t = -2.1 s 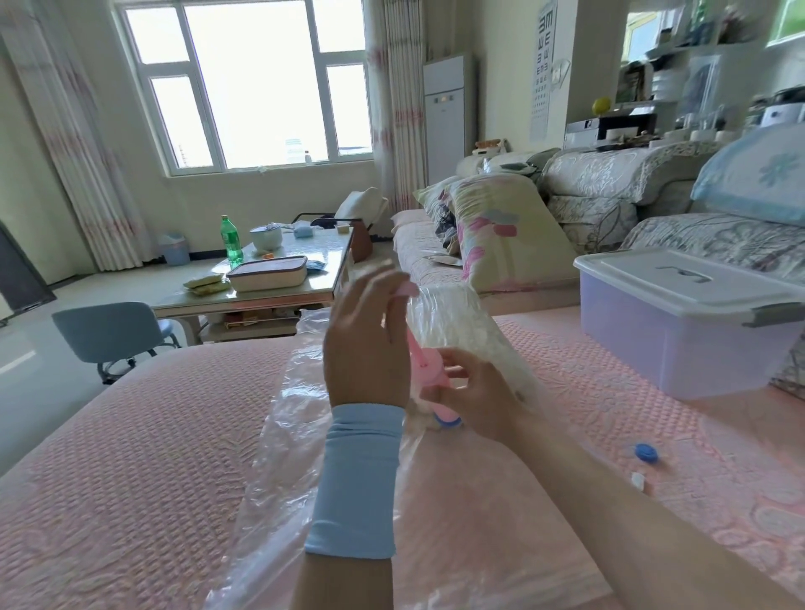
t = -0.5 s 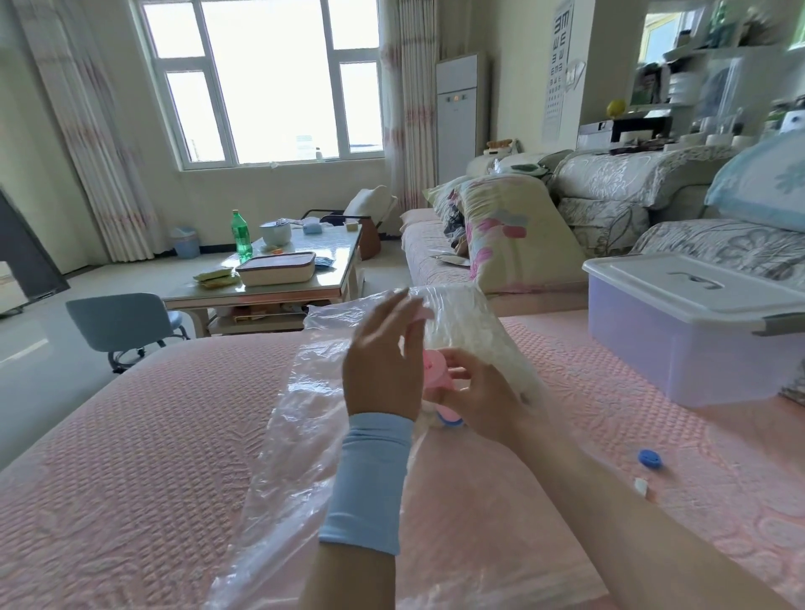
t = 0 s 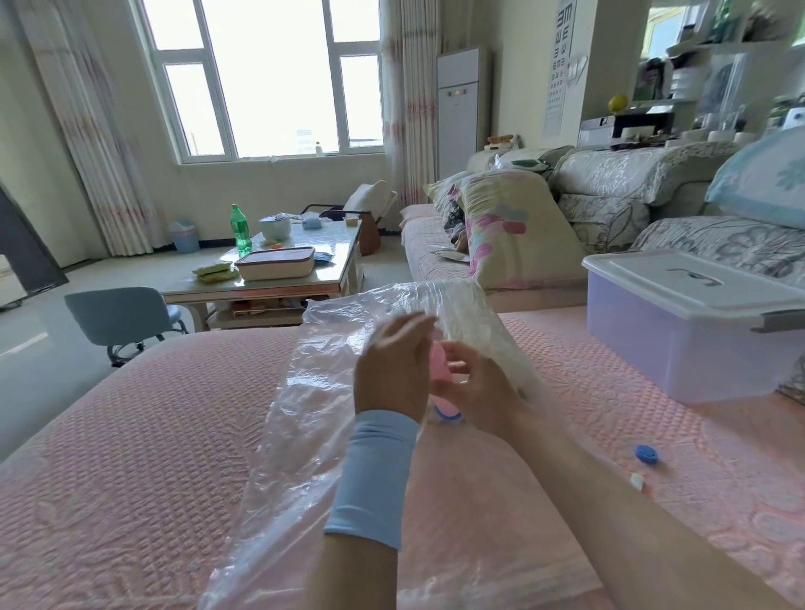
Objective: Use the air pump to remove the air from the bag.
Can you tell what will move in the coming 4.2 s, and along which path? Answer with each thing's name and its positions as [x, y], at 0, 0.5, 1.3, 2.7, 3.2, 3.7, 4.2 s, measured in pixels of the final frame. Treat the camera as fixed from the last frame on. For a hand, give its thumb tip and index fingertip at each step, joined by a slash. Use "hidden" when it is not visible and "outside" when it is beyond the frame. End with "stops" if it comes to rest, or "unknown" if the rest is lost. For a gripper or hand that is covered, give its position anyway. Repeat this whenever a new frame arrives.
pink hand air pump: [439, 367] [440, 365] [430, 360] [448, 367] [463, 361] [483, 362] [477, 363]
left hand: [423, 336]/[435, 319] [428, 332]/[441, 322] [388, 268]/[391, 247] [444, 347]/[452, 326] [483, 383]/[480, 348] [496, 390]/[486, 348] [488, 392]/[481, 351]
right hand: [421, 387]/[425, 354] [422, 387]/[424, 352] [422, 390]/[424, 352] [428, 379]/[433, 350] [463, 360]/[478, 309] [539, 266]/[516, 263] [516, 290]/[489, 270]

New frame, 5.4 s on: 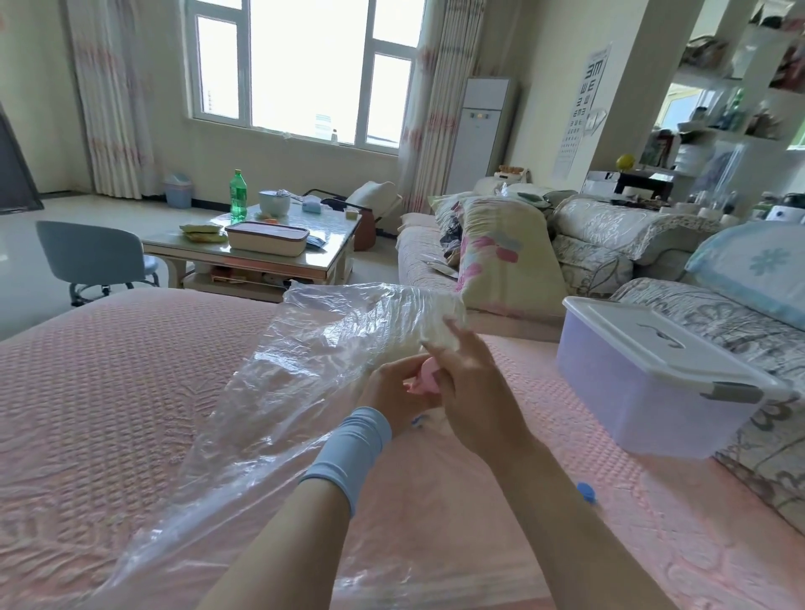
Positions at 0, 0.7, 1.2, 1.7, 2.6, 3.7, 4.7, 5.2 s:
left hand: [445, 396]/[448, 368] [450, 401]/[447, 364] [448, 401]/[447, 367] [451, 403]/[451, 369] [449, 402]/[449, 369] [441, 399]/[444, 382] stops
right hand: [445, 362]/[427, 333] [492, 305]/[471, 275] [476, 319]/[453, 291] [471, 334]/[452, 301] [476, 322]/[458, 294] [443, 378]/[423, 353] [444, 384]/[419, 361] [443, 362]/[421, 336]

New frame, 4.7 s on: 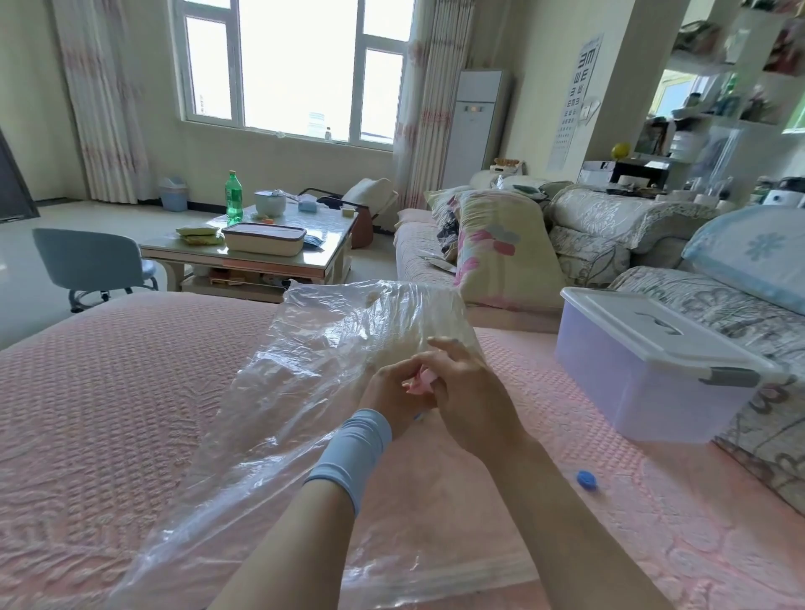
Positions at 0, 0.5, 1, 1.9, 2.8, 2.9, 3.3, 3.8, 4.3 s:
right hand: [442, 377]/[417, 355] [440, 354]/[418, 330] [446, 338]/[427, 311] [434, 375]/[415, 353] [438, 360]/[423, 334] [433, 364]/[419, 339] [440, 360]/[421, 340] [441, 356]/[424, 334] [438, 371]/[419, 350]

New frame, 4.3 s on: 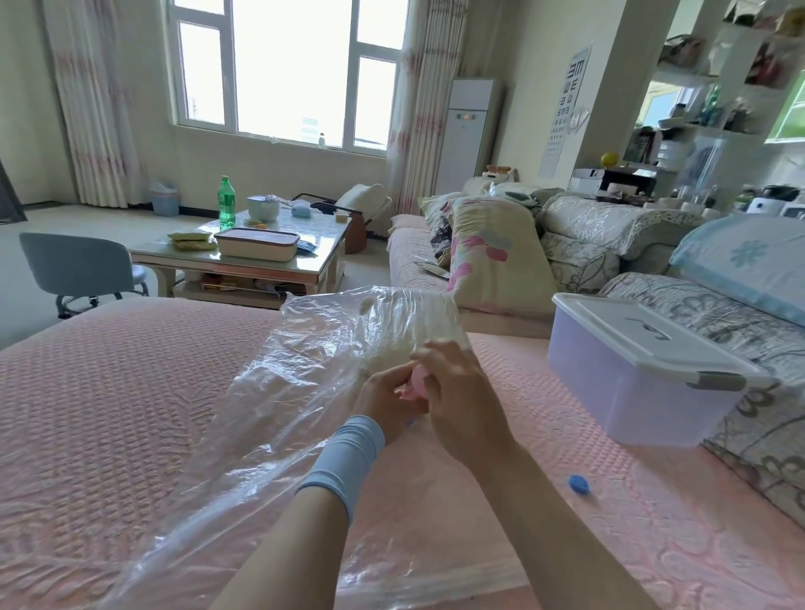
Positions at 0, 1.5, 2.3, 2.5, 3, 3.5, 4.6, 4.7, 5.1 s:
right hand: [433, 377]/[413, 356] [427, 377]/[412, 360] [467, 305]/[444, 277] [429, 369]/[409, 344] [432, 372]/[413, 347] [435, 371]/[415, 344] [428, 380]/[409, 359] [443, 346]/[418, 320] [429, 386]/[406, 366]

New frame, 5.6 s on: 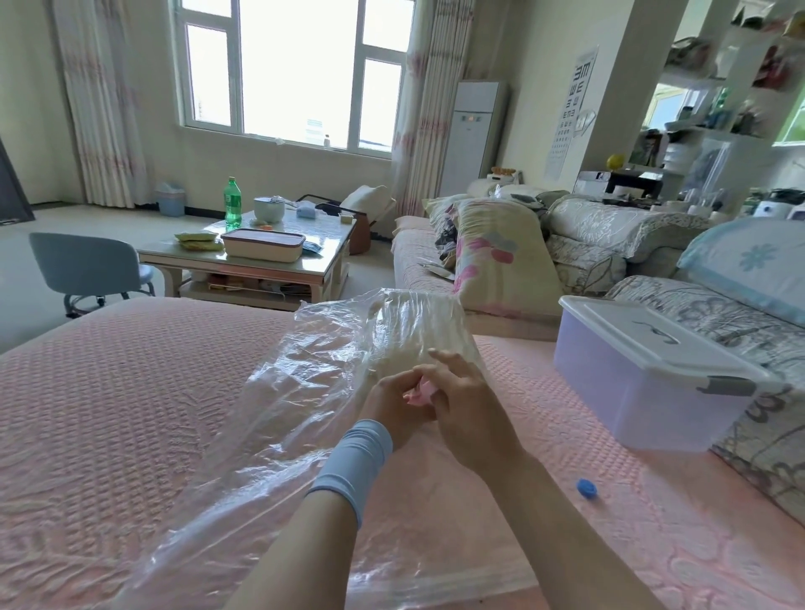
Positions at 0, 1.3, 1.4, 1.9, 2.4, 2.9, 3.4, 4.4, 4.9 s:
pink hand air pump: [423, 391] [407, 367] [404, 359] [402, 362] [404, 362] [404, 364] [405, 371] [403, 376] [405, 380]
left hand: [441, 405]/[444, 389] [410, 328]/[418, 328] [400, 277]/[407, 277] [398, 315]/[408, 314] [399, 312]/[409, 316] [402, 320]/[411, 321] [397, 340]/[407, 343] [399, 354]/[409, 357] [399, 363]/[412, 367]
right hand: [441, 388]/[417, 362] [391, 385]/[398, 356] [392, 383]/[398, 353] [391, 386]/[397, 355] [391, 384]/[398, 353] [391, 388]/[398, 354] [390, 391]/[396, 357] stops

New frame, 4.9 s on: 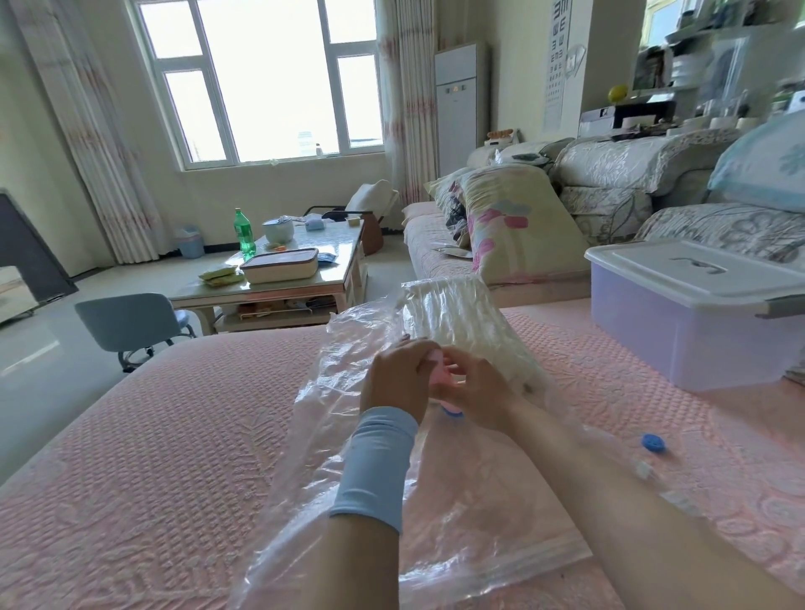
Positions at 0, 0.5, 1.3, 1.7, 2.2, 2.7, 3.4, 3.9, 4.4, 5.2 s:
left hand: [429, 358]/[443, 358] [437, 358]/[452, 358] [401, 272]/[406, 263] [435, 330]/[439, 325] [426, 309]/[431, 305] [424, 320]/[436, 316] [397, 274]/[403, 262] [403, 273]/[410, 261] [404, 279]/[410, 269] [441, 354]/[452, 353]

